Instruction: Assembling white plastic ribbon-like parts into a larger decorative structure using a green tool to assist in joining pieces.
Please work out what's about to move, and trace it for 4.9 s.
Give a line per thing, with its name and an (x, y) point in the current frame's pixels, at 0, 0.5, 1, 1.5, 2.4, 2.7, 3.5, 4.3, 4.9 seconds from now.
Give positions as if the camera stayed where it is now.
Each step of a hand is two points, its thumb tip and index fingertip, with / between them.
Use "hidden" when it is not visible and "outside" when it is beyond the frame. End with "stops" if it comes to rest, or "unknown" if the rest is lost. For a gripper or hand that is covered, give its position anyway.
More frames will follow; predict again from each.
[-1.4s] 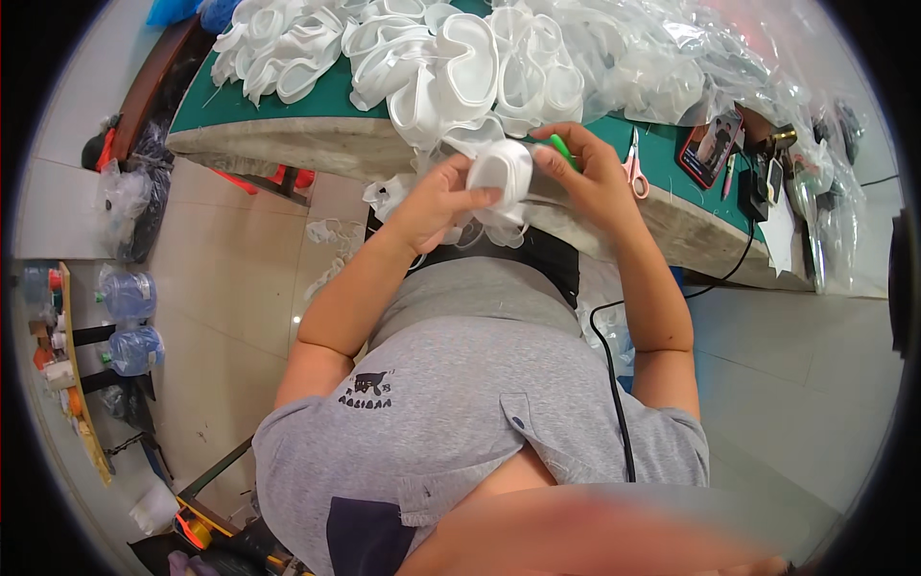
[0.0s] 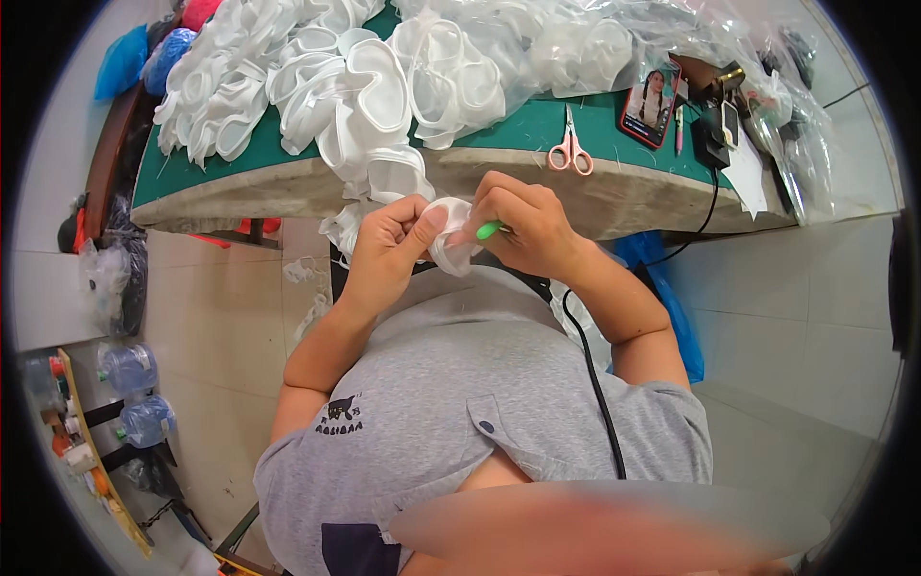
green-handled knife: (489, 229) (482, 273) (492, 234) (592, 199) (536, 283) (547, 262) (610, 220) (611, 159) (534, 204)
white goggle frame: (452, 233) (371, 178) (198, 184) (225, 137) stops
white goggle frame: (393, 173) (393, 173) (393, 173) (418, 201) (434, 209) (443, 196) (472, 244) (398, 189) (397, 193)
left hand: (439, 210)/(444, 232) (305, 171)/(327, 161) (175, 223)/(174, 200) (380, 210)/(393, 189) (425, 230)/(424, 202) (425, 225)/(424, 201) (403, 199)/(469, 207) (321, 181)/(359, 134) (403, 266)/(355, 137)
right hand: (468, 233)/(479, 226) (470, 284)/(482, 265) (498, 247)/(496, 235) (612, 149)/(587, 203) (471, 255)/(468, 238) (505, 207)/(497, 201) (532, 212)/(508, 198) (564, 161)/(554, 162) (476, 211)/(495, 198)

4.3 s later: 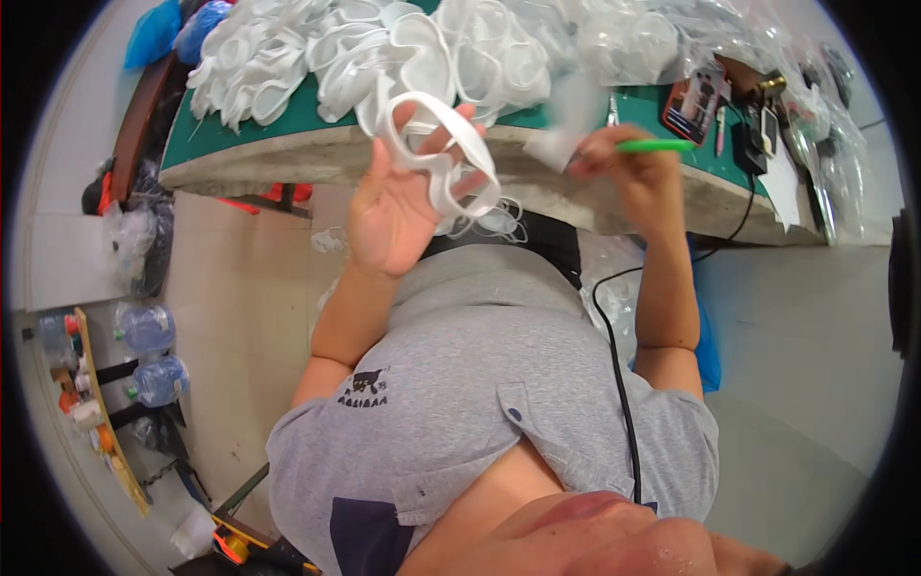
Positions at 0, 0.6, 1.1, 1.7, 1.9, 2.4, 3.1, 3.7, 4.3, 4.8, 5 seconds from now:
green-handled knife: (651, 145) (575, 180) (567, 204) (555, 221) (561, 228) (597, 277) (557, 171) (580, 163) (583, 177) (556, 205) (572, 206)
white goggle frame: (442, 154) (446, 155) (442, 168) (426, 185) (415, 181) (375, 177) (427, 178) (423, 186) (436, 189) (410, 181) (409, 184)
left hand: (368, 138)/(409, 97) (447, 221)/(405, 99) (480, 198)/(387, 103) (471, 188)/(386, 106) (460, 180)/(367, 106) (416, 158)/(307, 121) (442, 220)/(446, 118) (414, 234)/(435, 167) (468, 174)/(481, 155) (445, 162)/(466, 161) (377, 153)/(438, 181)
right hand: (606, 143)/(596, 143) (519, 180)/(538, 170) (511, 178)/(508, 164) (513, 193)/(506, 178) (520, 201)/(514, 189) (535, 269)/(528, 260) (526, 151)/(517, 139) (533, 147)/(529, 140) (523, 160)/(528, 149) (513, 186)/(502, 169) (528, 193)/(530, 184)

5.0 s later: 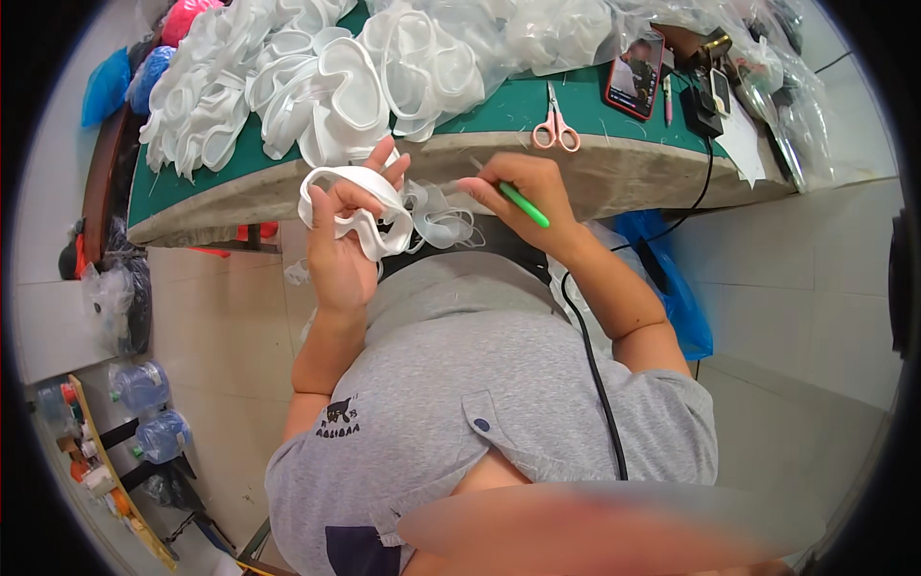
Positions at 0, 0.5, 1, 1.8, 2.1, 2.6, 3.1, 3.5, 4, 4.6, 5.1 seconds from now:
green-handled knife: (521, 202) (516, 211) (534, 202) (603, 201) (751, 253) (656, 281) (647, 249) (551, 249) (517, 242) (491, 150) (396, 118)
white goggle frame: (355, 209) (381, 207) (394, 204) (487, 164) (704, 187) (614, 292) hidden hidden hidden hidden hidden
bunch of white plastic trimmings: (436, 219) (436, 219) (436, 219) (436, 219) (436, 219) (378, 212) (313, 267) (313, 292) hidden hidden hidden
left hand: (313, 187)/(377, 203) (327, 178)/(376, 136) (317, 172)/(375, 131) (384, 187)/(400, 134) (486, 256)/(504, 242) (401, 239)/(408, 231) (296, 270)/(308, 254) (308, 284)/(332, 261) (286, 361)/(282, 339) (347, 147)/(316, 122) (341, 164)/(317, 159)
right hand: (475, 196)/(475, 187) (485, 196)/(496, 194) (480, 170)/(518, 189) (553, 160)/(587, 185) (728, 198)/(738, 232) (647, 282)/(654, 285) (619, 231)/(637, 245) (539, 261)/(548, 246) (498, 242)/(504, 233) (448, 133)/(481, 136) (374, 104)/(392, 99)

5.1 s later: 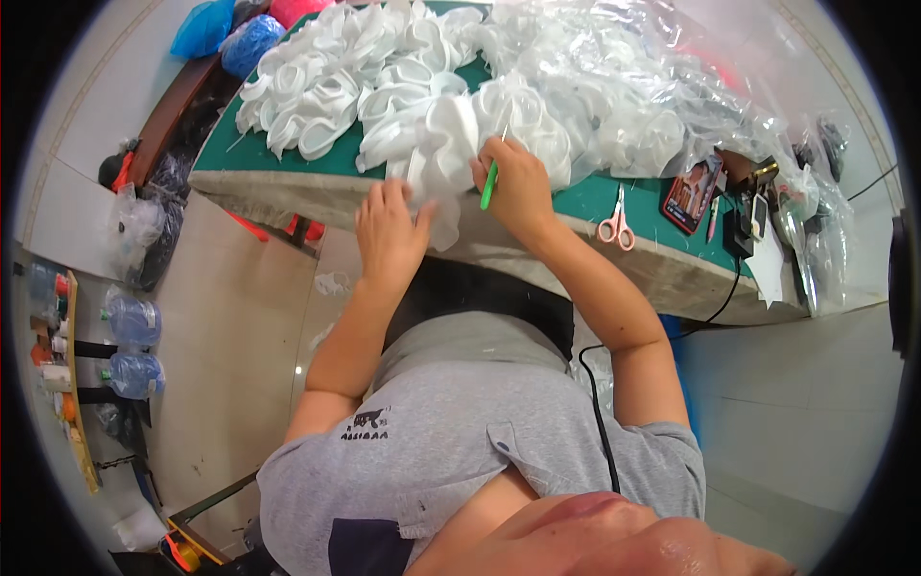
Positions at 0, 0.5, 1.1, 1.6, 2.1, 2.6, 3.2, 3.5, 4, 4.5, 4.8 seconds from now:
green-handled knife: (491, 181) (521, 251) (561, 259) (575, 252) (575, 285) (595, 250) (551, 287) (701, 202) (606, 225) (653, 195) (621, 210)
white goggle frame: (452, 141) (452, 186) (473, 219) (479, 229) (480, 231) (478, 222) (470, 231) (512, 200) (489, 223) (490, 236) (474, 237)
left hand: (428, 203)/(408, 192) (395, 187)/(438, 175) (415, 203)/(441, 188) (451, 240)/(464, 221) (462, 239)/(475, 219) (471, 236)/(481, 215) (478, 247)/(480, 222) (450, 233)/(448, 206) (484, 248)/(499, 231) (449, 214)/(481, 200) (434, 228)/(463, 200)
right hand: (475, 162)/(492, 164) (488, 215)/(519, 225) (526, 240)/(555, 240) (539, 236)/(564, 240) (535, 262)/(538, 250) (536, 242)/(543, 232) (512, 249)/(510, 242) (664, 169)/(659, 160) (563, 226)/(547, 216) (622, 183)/(609, 173) (582, 188)/(564, 188)

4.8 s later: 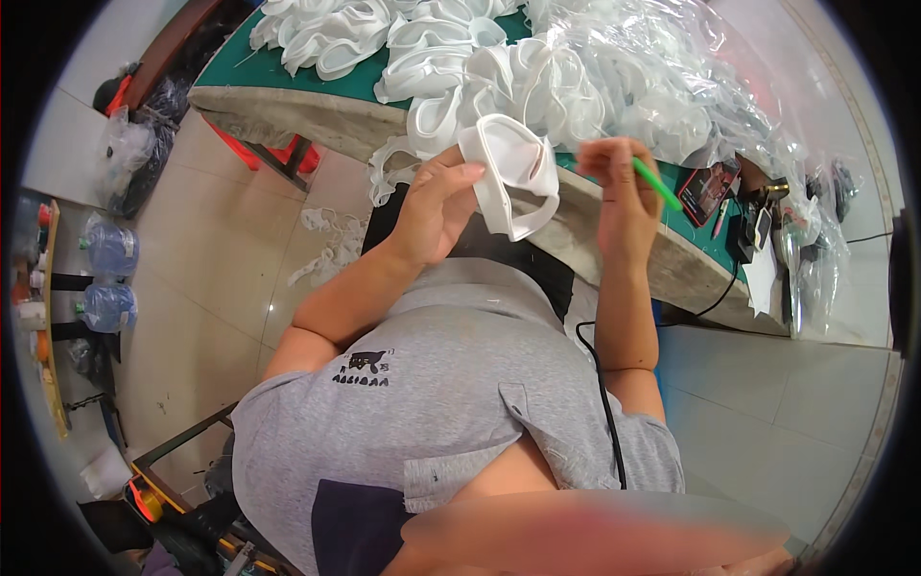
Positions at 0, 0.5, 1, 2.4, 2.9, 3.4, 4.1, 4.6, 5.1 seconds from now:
green-handled knife: (655, 183) (640, 185) (602, 190) (561, 232) (572, 220) (650, 234) (726, 344) (700, 381) (699, 374)
white goggle frame: (511, 176) (534, 191) (517, 192) (451, 158) (469, 167) (543, 167) (688, 300) (660, 369) hidden
translucent plastic cutout: hidden hidden hidden (518, 244) (501, 222) (501, 222) (501, 222) (508, 238) (453, 218)
left hand: (468, 160)/(501, 137) (502, 181)/(499, 162) (492, 148)/(519, 155) (422, 104)/(448, 94) (434, 115)/(465, 106) (456, 131)/(475, 131) (469, 147)/(465, 144) (487, 229)/(498, 222) (438, 199)/(437, 192)
right hand: (622, 153)/(602, 149) (586, 159)/(601, 175) (565, 158)/(577, 165) (540, 204)/(538, 189) (519, 210)/(546, 206) (616, 198)/(610, 187) (713, 302)/(723, 324) (680, 363)/(692, 372) (687, 351)/(693, 366)

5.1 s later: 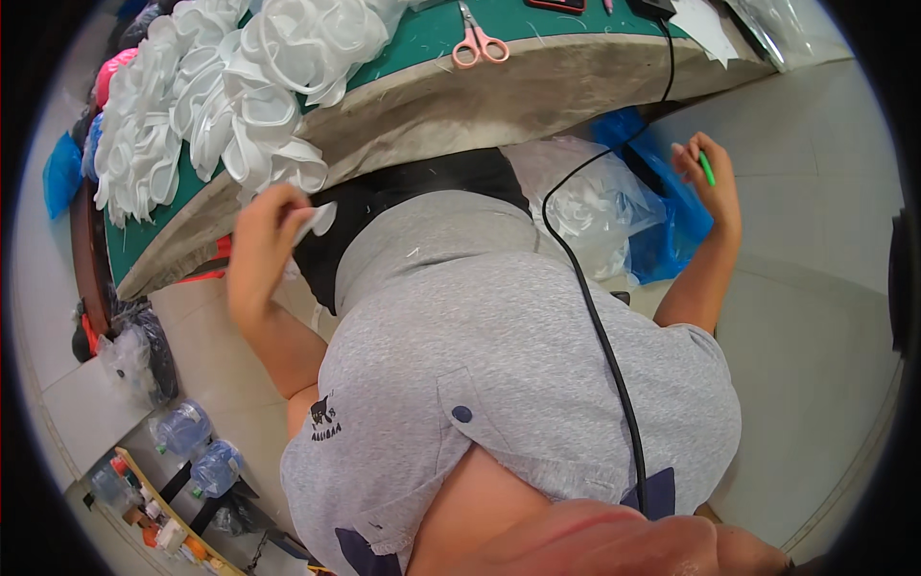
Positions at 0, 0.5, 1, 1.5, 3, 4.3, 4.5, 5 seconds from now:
green-handled knife: (705, 167) (584, 128) (268, 96) (398, 245) (361, 173) (419, 104) (419, 117) (430, 142)
white goggle frame: hidden hidden hidden (259, 129) (287, 130) (367, 155) (371, 154) (343, 126)
left hand: (303, 212)/(297, 207) (258, 191)/(246, 199) (258, 161)/(237, 160) (233, 162)/(223, 162) (300, 182)/(301, 158) (316, 169)/(331, 135) (326, 168)/(340, 141) (296, 161)/(306, 129)
right hand: (676, 150)/(693, 162) (518, 116)/(560, 115) (254, 87)/(242, 85) (336, 253)/(358, 232) (321, 166)/(342, 155) (355, 139)/(396, 104) (358, 134)/(402, 115) (359, 131)/(352, 111)

